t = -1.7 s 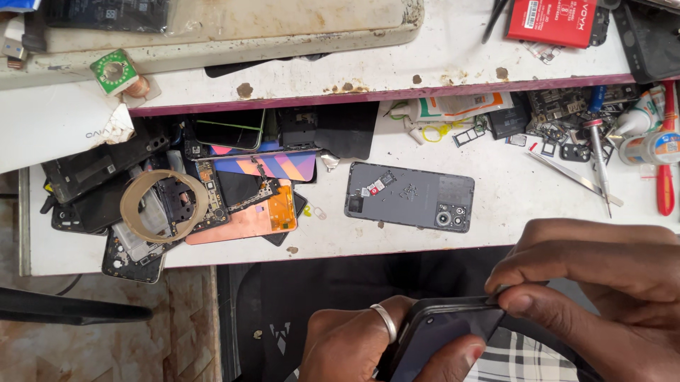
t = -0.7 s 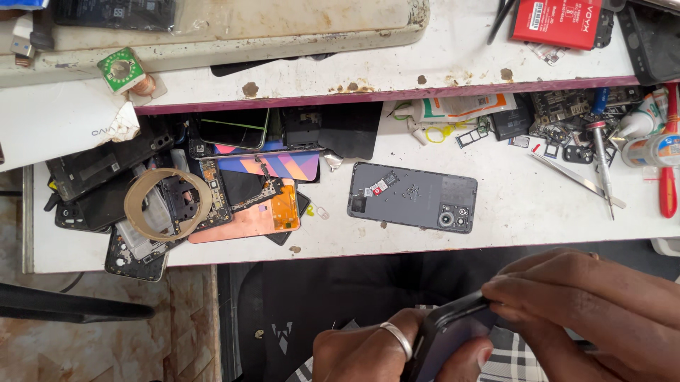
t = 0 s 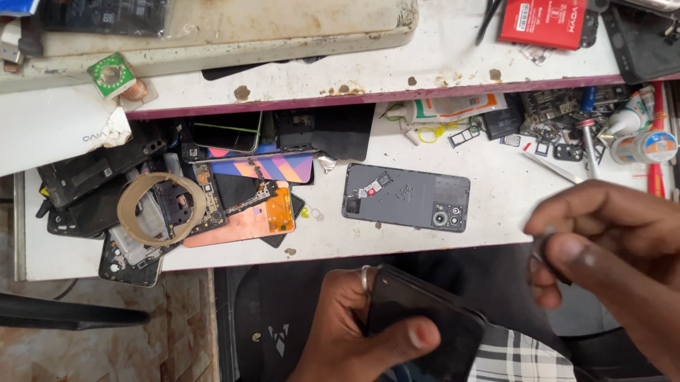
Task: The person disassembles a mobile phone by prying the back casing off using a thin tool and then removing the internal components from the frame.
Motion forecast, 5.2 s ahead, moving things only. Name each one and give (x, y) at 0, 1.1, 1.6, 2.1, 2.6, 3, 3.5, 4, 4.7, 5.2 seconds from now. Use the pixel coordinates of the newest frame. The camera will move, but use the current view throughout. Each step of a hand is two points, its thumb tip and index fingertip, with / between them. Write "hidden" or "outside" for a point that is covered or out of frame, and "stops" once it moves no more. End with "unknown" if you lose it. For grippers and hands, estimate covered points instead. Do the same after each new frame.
opened smartphone with white battery: (425, 329) (432, 285) (422, 294) (394, 280) (387, 286) (407, 295) (406, 302) (397, 299) (399, 301) (407, 317)
black phone midframe casing: hidden (432, 285) (422, 294) (394, 278) (385, 283) (405, 296) (404, 302) (396, 295) (397, 294) (405, 315)
thin metal pry tool: (545, 249) hidden hidden hidden hidden hidden hidden hidden hidden (505, 247)
left hand: (428, 337)/(436, 317) (350, 244)/(449, 212) (327, 231)/(439, 206) (296, 223)/(403, 195) (286, 224)/(398, 197) (306, 237)/(419, 216) (317, 228)/(429, 225) (435, 289)/(426, 280) (440, 292)/(423, 277) (434, 333)/(433, 299)
right hand: (556, 246)/(539, 235) (432, 345)/(450, 340) (518, 257)/(515, 260) (446, 360)/(415, 324) (471, 337)/(476, 278) (461, 298)/(471, 297) (461, 310)/(476, 322) (461, 311)/(453, 280) (465, 322)/(468, 299) (505, 268)/(489, 231)

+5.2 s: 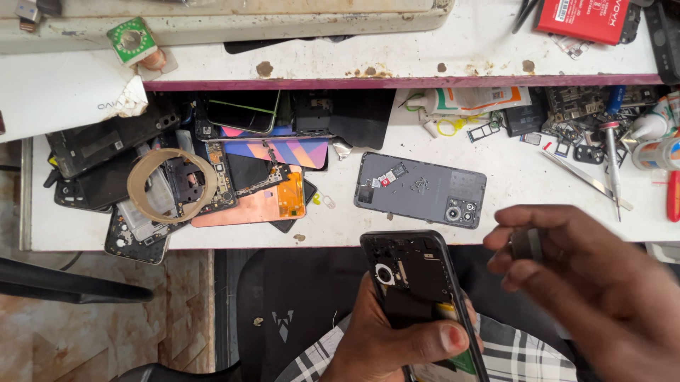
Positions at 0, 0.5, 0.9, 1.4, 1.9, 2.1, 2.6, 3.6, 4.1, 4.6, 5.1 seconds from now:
opened smartphone with white battery: (425, 313) (440, 314) (444, 316) (446, 317) (442, 320) (446, 316) (447, 319) (518, 354) (471, 265) (397, 275) (402, 268)
black phone midframe casing: (423, 311) (438, 313) (442, 316) (444, 317) (439, 320) (444, 316) (445, 319) (515, 354) hidden hidden hidden
thin metal pry tool: (526, 246) (485, 318) (484, 321) (492, 327) (501, 325) (494, 311) (495, 311) hidden hidden hidden (505, 313)
left hand: (456, 331)/(450, 296) (451, 326)/(470, 296) (453, 329)/(468, 292) (468, 342)/(465, 296) (469, 348)/(441, 276) (469, 347)/(450, 277) (476, 351)/(462, 292) outside/(496, 333) (305, 262)/(418, 233) (398, 265)/(397, 245) (416, 273)/(413, 243)
right hand: (525, 268)/(509, 228) (505, 319)/(503, 287) (499, 325)/(498, 294) (507, 321)/(514, 318) (512, 327)/(523, 304) (515, 324)/(520, 309) (507, 320)/(512, 306) (532, 374)/(507, 316) (549, 249)/(519, 242) (528, 258)/(508, 227) (521, 322)/(509, 300)

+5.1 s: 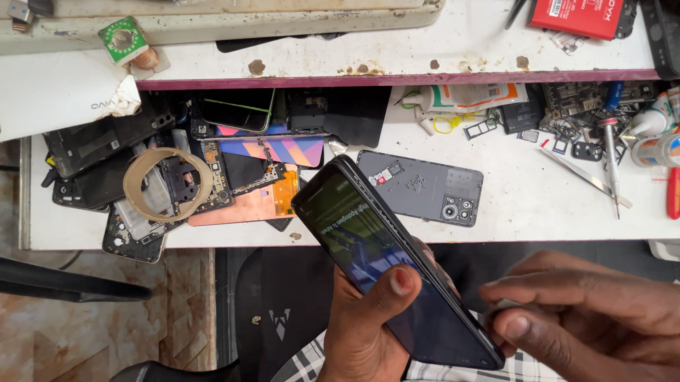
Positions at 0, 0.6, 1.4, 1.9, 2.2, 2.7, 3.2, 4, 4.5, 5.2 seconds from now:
opened smartphone with white battery: (395, 265) (387, 266) (377, 281) (360, 301) (370, 276) (376, 272) (392, 249) (398, 229) (400, 232) (402, 242)
black phone midframe casing: hidden hidden hidden hidden hidden hidden (394, 249) (402, 231) (405, 234) (405, 245)
thin metal pry tool: (499, 310) (499, 305) (487, 303) (480, 317) (483, 306) (491, 306) hidden hidden hidden hidden
left hand: (408, 270)/(407, 240) (434, 281)/(398, 231) (432, 288)/(365, 251) (435, 310)/(387, 260) (415, 281)/(380, 255) (373, 260)/(387, 251) (327, 232)/(401, 182) (323, 193)/(414, 161) (329, 194)/(422, 164) (326, 198)/(432, 171)
right hand: (516, 319)/(503, 298) (508, 314)/(524, 303) (510, 317)/(514, 308) (483, 333)/(479, 309) (495, 321)/(506, 312) (512, 300)/(498, 285) (450, 354)/(461, 323) (439, 340)/(421, 298) (416, 337)/(412, 286) (441, 335)/(443, 284)

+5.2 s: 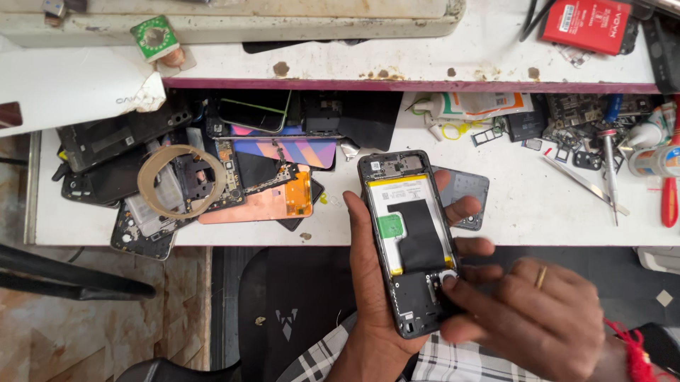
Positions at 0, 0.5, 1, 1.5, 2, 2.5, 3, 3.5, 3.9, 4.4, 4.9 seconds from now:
opened smartphone with white battery: (411, 242) (413, 242) (415, 249) (428, 255) (426, 249) (426, 217) (410, 208) (283, 216) (279, 228) (302, 226) (371, 238)
black phone midframe casing: (414, 244) (418, 244) (420, 250) (436, 256) (436, 249) (426, 274) (408, 304) (466, 195) (433, 192) (421, 189) (418, 188)
small phone speaker module: hidden hidden hidden hidden hidden (406, 145) (377, 137) (236, 159) (234, 169) (262, 163) (345, 163)
left hand: (338, 197)/(442, 174) (343, 195)/(446, 184) (346, 197)/(448, 185) (356, 197)/(460, 191) (362, 198)/(456, 194) (361, 194)/(434, 161) (337, 195)/(402, 153) (209, 221)/(264, 162) (202, 231)/(263, 174) (231, 226)/(291, 172) (299, 220)/(376, 175)
right hand: (447, 333)/(451, 282) (464, 341)/(452, 288) (473, 351)/(453, 299) (474, 357)/(469, 312) (494, 332)/(490, 312) (481, 332)/(480, 319) (525, 314)/(525, 296) (574, 242)/(570, 223) (520, 227)/(499, 218) (490, 251)/(473, 226) (493, 226)/(490, 212)

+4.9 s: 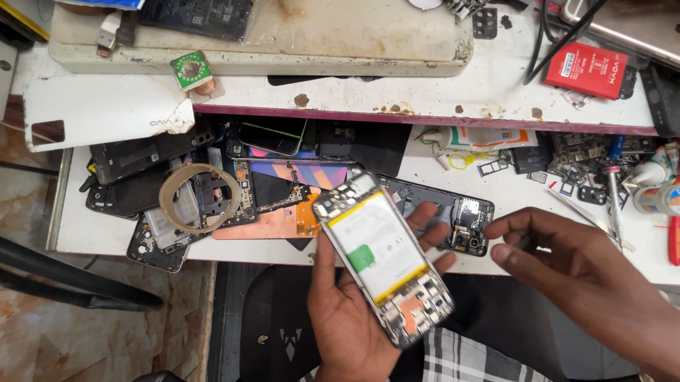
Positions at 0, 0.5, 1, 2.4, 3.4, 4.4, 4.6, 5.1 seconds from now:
opened smartphone with white battery: (382, 258) (448, 301) (470, 316) (327, 289) (452, 335) (468, 333) stops
small phone speaker module: (361, 186) (450, 219) (486, 239) (309, 211) (477, 270) (480, 272) stops
left hand: (316, 237)/(389, 199) (380, 259)/(472, 234) (400, 266)/(513, 249) (256, 259)/(331, 218) (389, 295)/(487, 289) (428, 325)/(482, 297) (424, 322)/(479, 296) (426, 311)/(484, 298)
right hand: (501, 252)/(499, 239) (535, 249)/(524, 231) (544, 236)/(532, 234) (553, 228)/(542, 231) (497, 299)/(493, 255) (482, 297)/(496, 251) (489, 289)/(496, 251) (490, 285)/(493, 254)

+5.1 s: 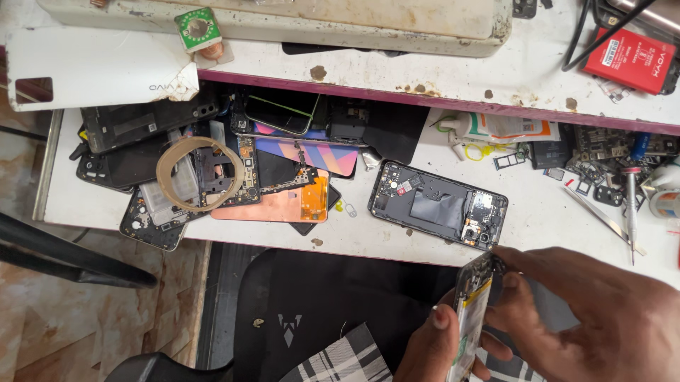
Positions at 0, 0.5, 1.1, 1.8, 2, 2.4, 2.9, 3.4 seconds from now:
opened smartphone with white battery: (471, 324) (470, 324) (453, 323) (350, 291) (352, 290) (369, 299) (440, 335) (448, 291)
small phone speaker module: (494, 265) (507, 269) (500, 264) (425, 202) (414, 200) stops
left hand: (429, 305)/(484, 291) (435, 297)/(479, 297) (408, 278)/(477, 276) (298, 245)/(368, 235) (301, 247)/(372, 238) (314, 249)/(398, 242) (390, 271)/(483, 286) (286, 235)/(377, 248)
right hand: (501, 282)/(505, 249) (535, 276)/(516, 258) (527, 264)/(513, 250) (434, 200)/(433, 194) (437, 193)/(439, 184) (509, 231)/(503, 222) (470, 316)/(452, 289) (503, 331)/(489, 297)

